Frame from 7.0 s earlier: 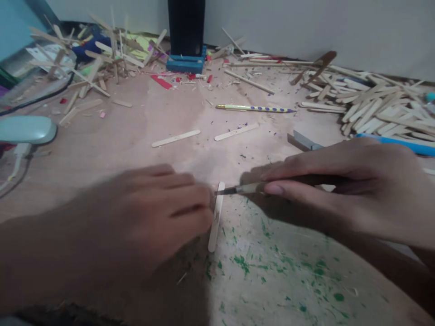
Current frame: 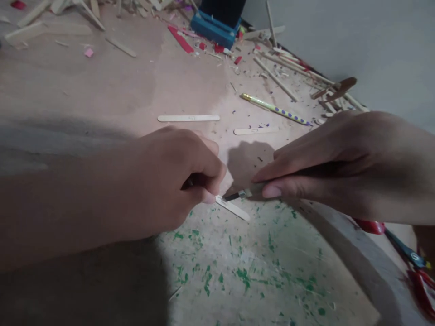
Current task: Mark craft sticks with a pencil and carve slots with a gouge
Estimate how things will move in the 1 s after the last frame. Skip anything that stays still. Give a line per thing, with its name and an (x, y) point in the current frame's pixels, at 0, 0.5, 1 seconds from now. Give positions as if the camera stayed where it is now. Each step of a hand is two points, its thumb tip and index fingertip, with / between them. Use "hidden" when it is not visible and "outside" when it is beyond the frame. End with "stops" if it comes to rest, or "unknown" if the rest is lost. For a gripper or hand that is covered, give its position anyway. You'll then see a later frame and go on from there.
left hand: (209, 183)/(202, 203) (198, 186)/(198, 202) (199, 188)/(198, 204)

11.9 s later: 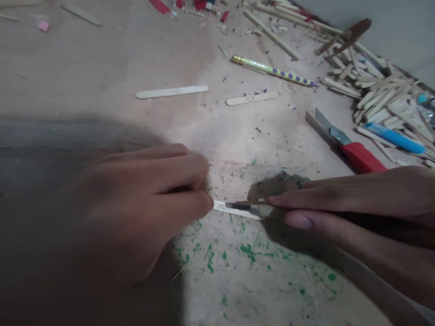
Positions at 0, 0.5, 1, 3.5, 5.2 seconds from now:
wooden-handled carving gouge: (270, 212) (266, 212) (270, 214) (258, 221) (260, 215)
left hand: (196, 195)/(186, 221) (192, 196)/(177, 229) (197, 195)/(187, 221) (186, 190)/(205, 206) (192, 197)/(206, 205)
right hand: (282, 215)/(261, 194) (288, 220)/(258, 204) (283, 218)/(262, 197) (310, 266)/(265, 221) (306, 236)/(264, 216)

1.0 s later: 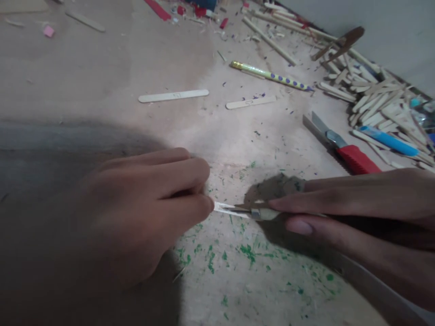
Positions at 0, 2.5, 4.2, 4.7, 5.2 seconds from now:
wooden-handled carving gouge: (269, 215) (257, 222) (259, 216) (253, 216) (261, 217)
left hand: (198, 196)/(188, 222) (187, 192)/(205, 208) (193, 199)/(207, 206) (190, 194)/(211, 207) (192, 194)/(184, 221)
right hand: (282, 219)/(261, 198) (308, 266)/(264, 222) (304, 236)/(263, 217) (301, 244)/(257, 216) (290, 220)/(259, 210)

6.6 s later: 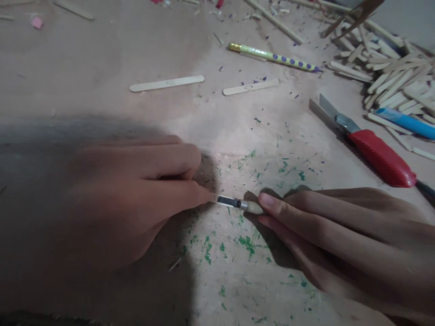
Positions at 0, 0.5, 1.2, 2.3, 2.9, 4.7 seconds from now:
left hand: (204, 186)/(202, 203) (207, 188)/(208, 203) (187, 179)/(190, 211) (187, 181)/(195, 205) (182, 189)/(194, 209) unknown

